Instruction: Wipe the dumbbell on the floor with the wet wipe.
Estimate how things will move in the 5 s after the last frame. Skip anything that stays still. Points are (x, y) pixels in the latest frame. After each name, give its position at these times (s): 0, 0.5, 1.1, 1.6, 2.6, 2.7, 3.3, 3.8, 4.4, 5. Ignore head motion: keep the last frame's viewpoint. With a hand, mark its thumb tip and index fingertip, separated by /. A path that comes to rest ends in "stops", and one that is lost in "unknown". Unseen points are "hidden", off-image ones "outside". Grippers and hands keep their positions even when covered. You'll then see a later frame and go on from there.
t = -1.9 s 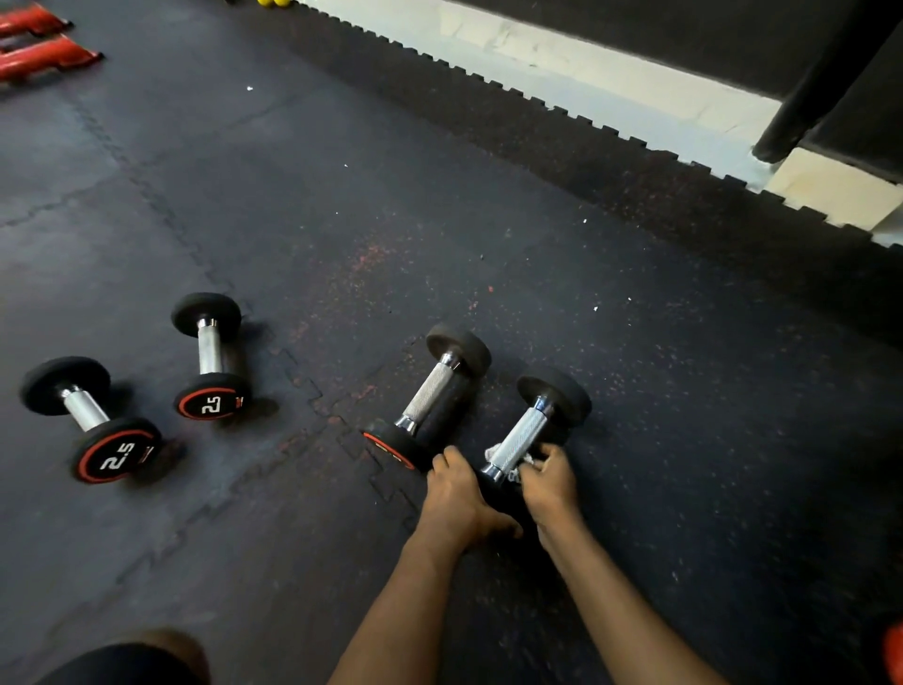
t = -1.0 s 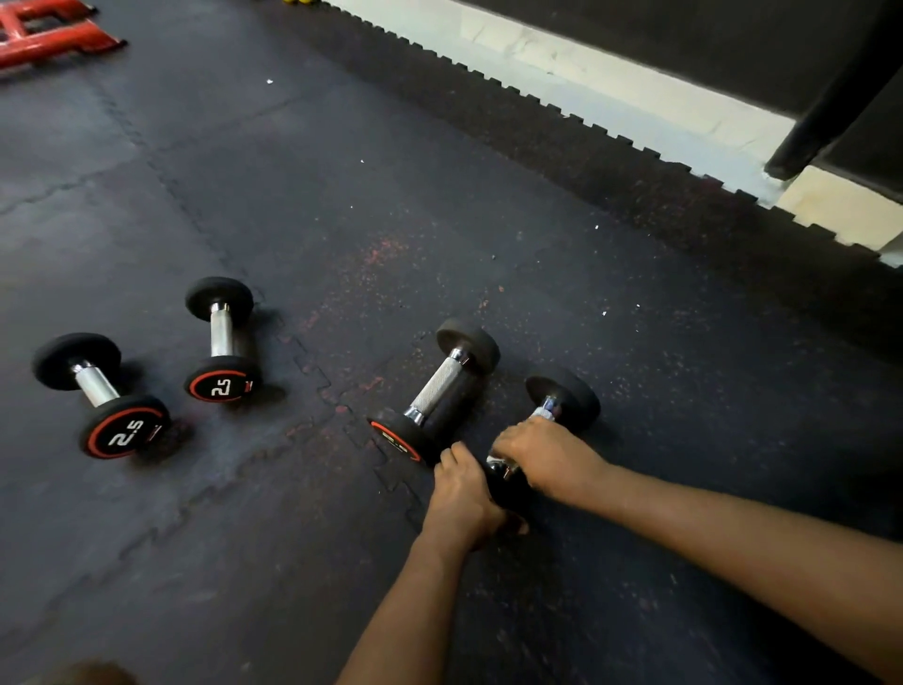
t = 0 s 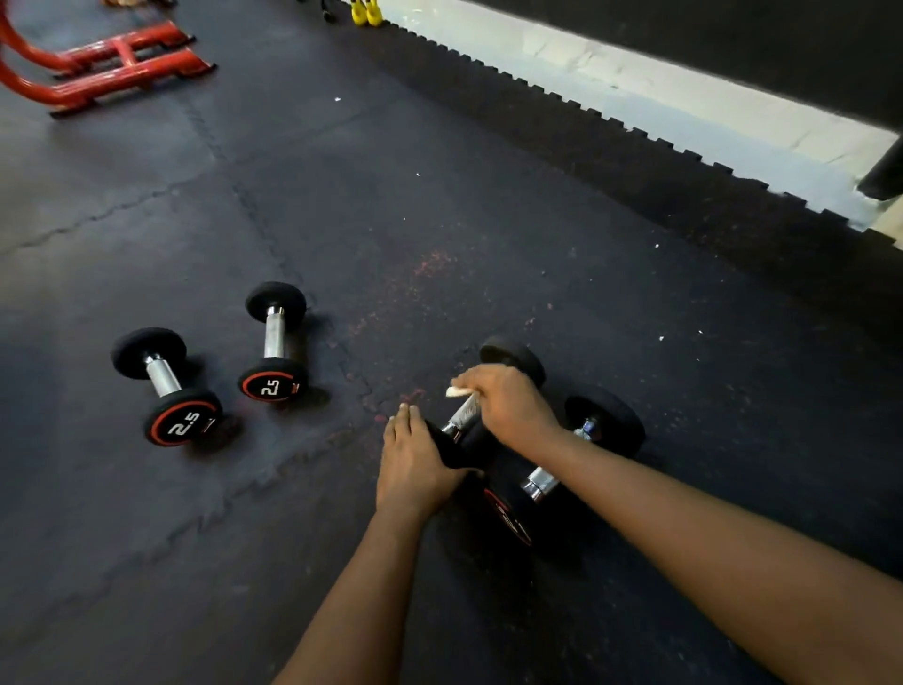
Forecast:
white wet wipe: (460, 391) (472, 380) (484, 367) (492, 377) (473, 431) (478, 428) (498, 386) (473, 396) (441, 408) (459, 401)
left hand: (480, 470)/(411, 408) (455, 456)/(426, 438) (469, 464)/(421, 427) (468, 466)/(422, 434) (464, 464)/(418, 427) stops
right hand: (478, 397)/(457, 391) (460, 425)/(450, 424) (488, 380)/(477, 383) (497, 389)/(489, 379) (471, 426)/(468, 422) (472, 421)/(466, 411) (490, 396)/(492, 395) (483, 378)/(472, 380) (467, 424)/(447, 425) (476, 402)/(450, 389)

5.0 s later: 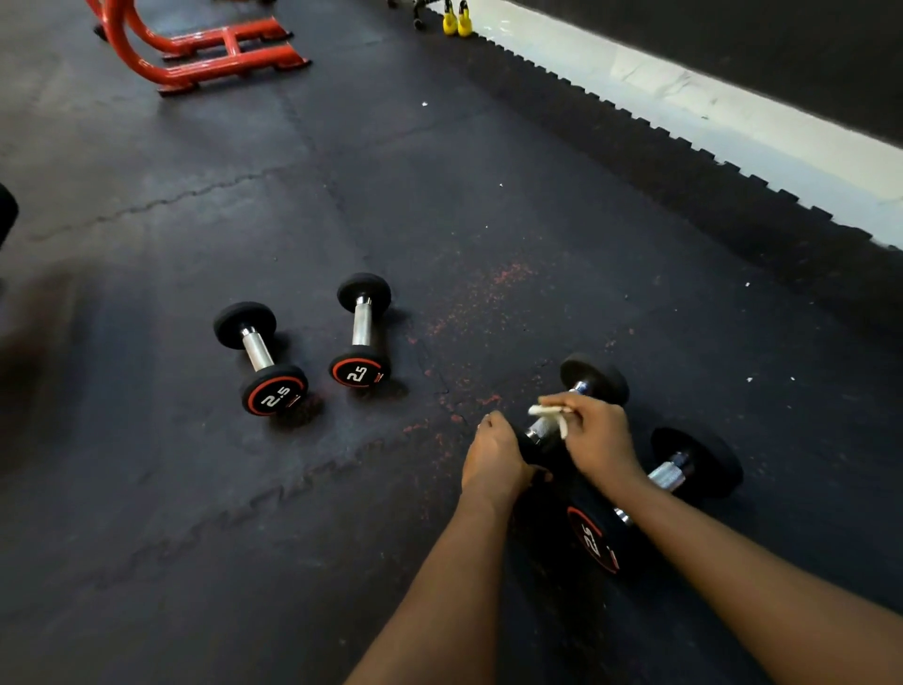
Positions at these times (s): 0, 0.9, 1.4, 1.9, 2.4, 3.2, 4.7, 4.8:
white wet wipe: (550, 414) (407, 314) (342, 333) (346, 335) (350, 338) (363, 344) (348, 324) (345, 308)
left hand: (549, 475)/(504, 432) (383, 349)/(344, 335) (391, 349)/(340, 352) (391, 349)/(341, 350) (386, 353)/(338, 357) (389, 352)/(329, 358) stops
right hand: (568, 417)/(543, 400) (429, 311)/(402, 314) (356, 329)/(336, 332) (346, 333)/(336, 349) (367, 348)/(344, 349) (375, 348)/(363, 347) (369, 335)/(350, 336) (370, 316)/(348, 318)

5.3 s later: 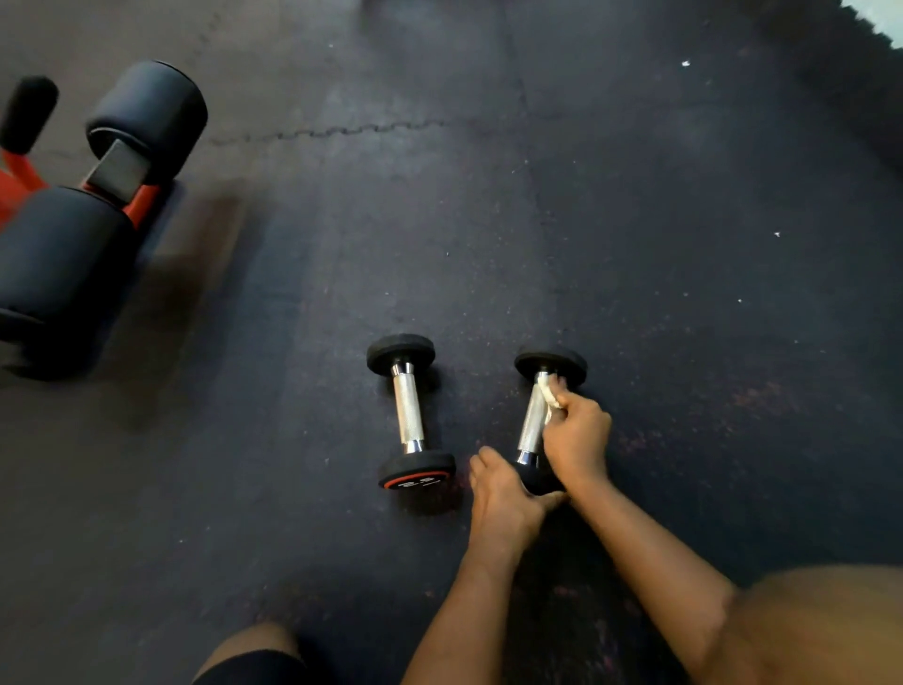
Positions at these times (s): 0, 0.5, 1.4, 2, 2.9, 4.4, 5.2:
white wet wipe: (550, 400) (558, 400) (568, 445) (402, 427) (392, 411) (426, 384) (432, 426)
left hand: (564, 496)/(499, 454) (578, 497)/(491, 449) (576, 500)/(485, 441) (457, 455)/(390, 469) (463, 456)/(393, 463) stops
right hand: (559, 399)/(550, 381) (548, 416)/(533, 408) (577, 451)/(555, 442) (422, 432)/(395, 431) (410, 427)/(391, 433) (427, 390)/(414, 389) (428, 439)/(425, 450)

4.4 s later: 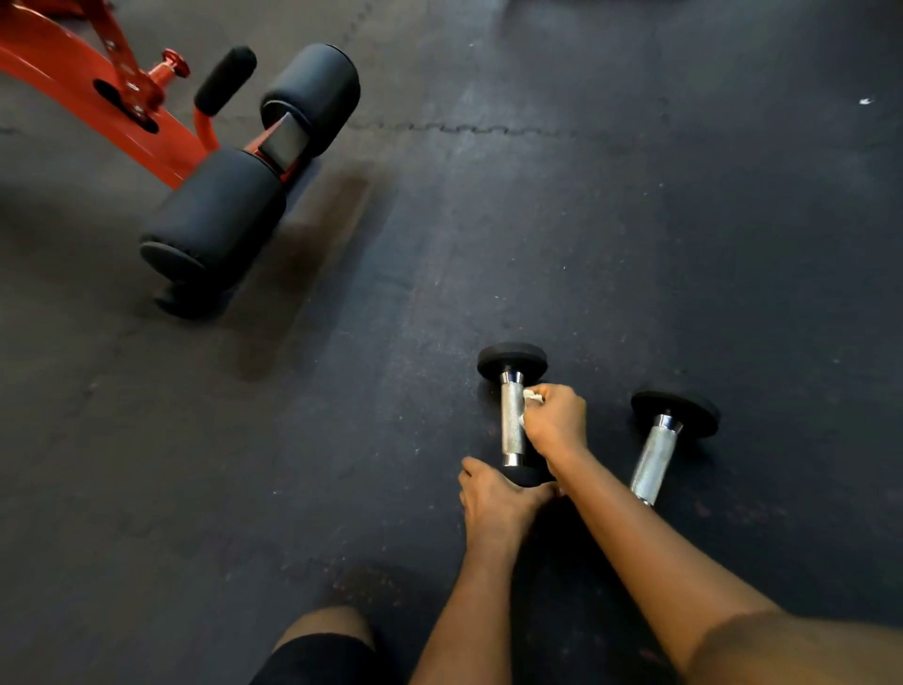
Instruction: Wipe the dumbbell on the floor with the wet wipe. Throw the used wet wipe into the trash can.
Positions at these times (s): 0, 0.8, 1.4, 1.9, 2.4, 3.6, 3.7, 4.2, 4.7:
white wet wipe: (532, 397) (532, 441) (520, 383) (504, 397) (502, 421) hidden hidden hidden hidden
right hand: (532, 403)/(518, 399) (525, 453)/(520, 464) (537, 384)/(512, 378) (518, 389)/(489, 390) (522, 436)/(494, 438) unknown

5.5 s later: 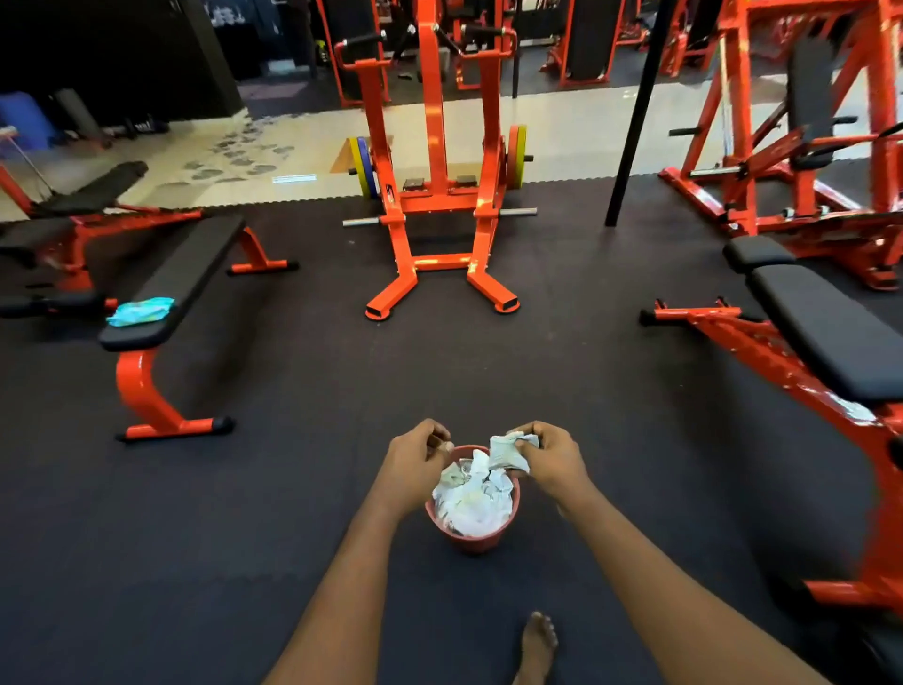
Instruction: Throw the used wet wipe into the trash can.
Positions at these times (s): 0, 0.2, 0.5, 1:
white wet wipe: (511, 452) (494, 423) (483, 423) (472, 491)
left hand: (444, 443)/(448, 442) (447, 417)/(457, 416) (468, 426)/(468, 419) (461, 494)/(463, 489)
right hand: (525, 446)/(510, 441) (506, 420)/(495, 415) (492, 420)/(486, 415) (479, 486)/(477, 484)

